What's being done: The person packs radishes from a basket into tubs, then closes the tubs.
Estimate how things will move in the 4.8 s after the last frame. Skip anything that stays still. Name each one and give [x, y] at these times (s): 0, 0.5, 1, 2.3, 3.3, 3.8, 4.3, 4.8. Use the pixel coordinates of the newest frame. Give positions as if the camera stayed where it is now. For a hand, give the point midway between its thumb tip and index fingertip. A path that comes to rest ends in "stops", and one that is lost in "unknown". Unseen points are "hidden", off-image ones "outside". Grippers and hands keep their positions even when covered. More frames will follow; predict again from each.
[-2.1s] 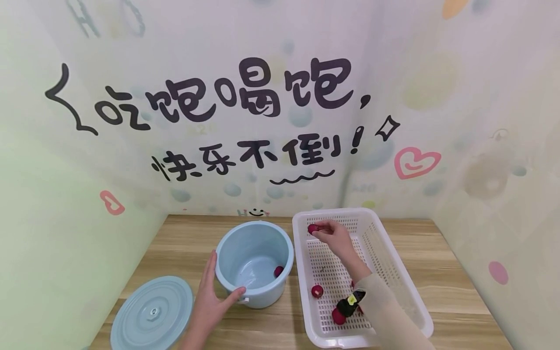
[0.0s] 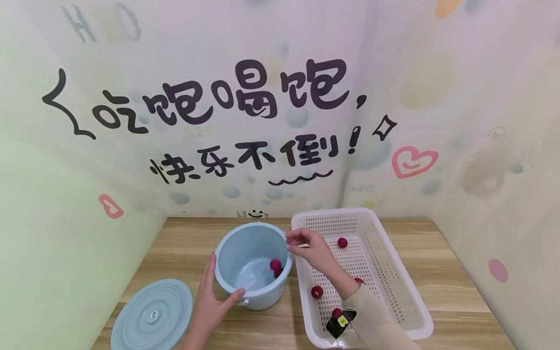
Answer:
right hand: [285, 242] [289, 240] [295, 240] [307, 244] [307, 262] [309, 275] [314, 287] [316, 291]

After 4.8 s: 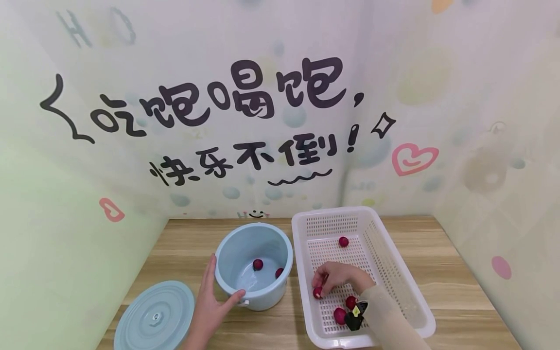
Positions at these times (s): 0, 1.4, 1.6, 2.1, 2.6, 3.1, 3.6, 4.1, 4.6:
red radish with white spot: [318, 292] [318, 279] [318, 277] [316, 263] [313, 256] [307, 250] [299, 250] [292, 251] [288, 250]
right hand: [317, 291] [316, 278] [315, 275] [315, 262] [313, 254] [306, 248] [299, 248] [292, 250] [287, 250]

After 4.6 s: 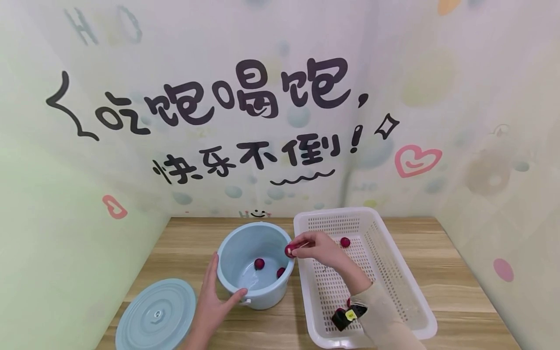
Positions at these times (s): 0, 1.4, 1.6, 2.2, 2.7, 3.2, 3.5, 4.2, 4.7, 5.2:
right hand: [290, 250] [301, 249] [304, 250] [311, 256] [317, 264] [319, 273] [321, 275] [326, 289] [329, 312] [336, 329]

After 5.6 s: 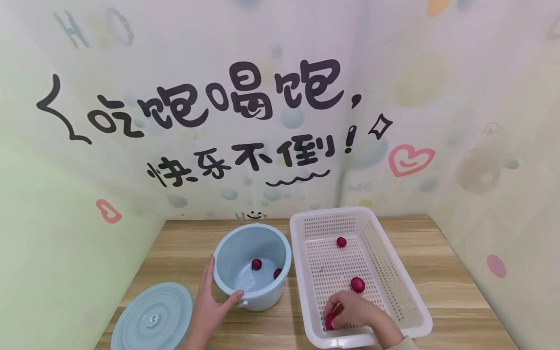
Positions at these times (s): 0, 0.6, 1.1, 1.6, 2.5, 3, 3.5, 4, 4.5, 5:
red radish: [331, 322] [327, 313] [322, 302] [314, 289] [296, 270] [288, 260] [281, 254] [274, 253] [269, 255] [266, 257]
right hand: [330, 323] [324, 312] [319, 302] [312, 286] [296, 267] [288, 258] [282, 252] [276, 251] [272, 254] [271, 255]

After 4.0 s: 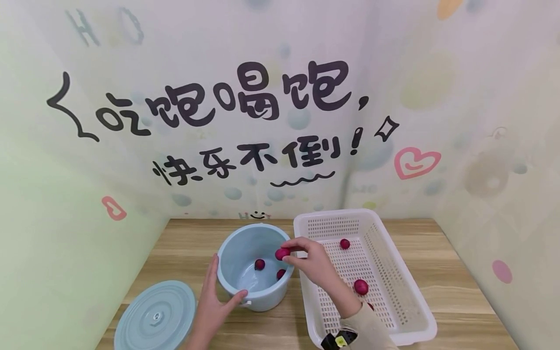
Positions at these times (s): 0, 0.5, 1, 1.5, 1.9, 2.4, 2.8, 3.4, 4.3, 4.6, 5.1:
red radish: [283, 254] [277, 255] [275, 257] [269, 288] stops
right hand: [281, 252] [276, 254] [275, 255] [281, 255] [290, 254] [301, 254] [310, 256] [325, 260] [341, 266] [346, 271] [347, 278]

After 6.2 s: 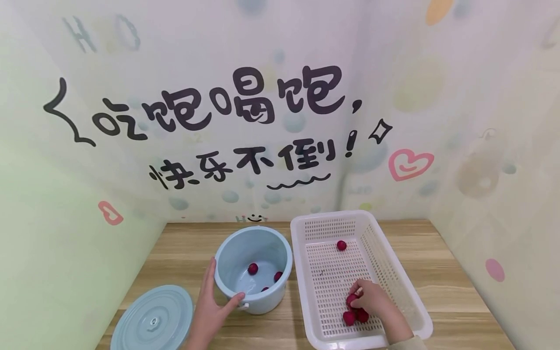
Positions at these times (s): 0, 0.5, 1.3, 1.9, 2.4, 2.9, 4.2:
large red radish: [353, 300] [351, 299] [347, 289] [343, 278] [336, 271] [329, 267] [299, 260]
right hand: [350, 298] [349, 296] [346, 287] [343, 278] [336, 269] [330, 266] [299, 258]

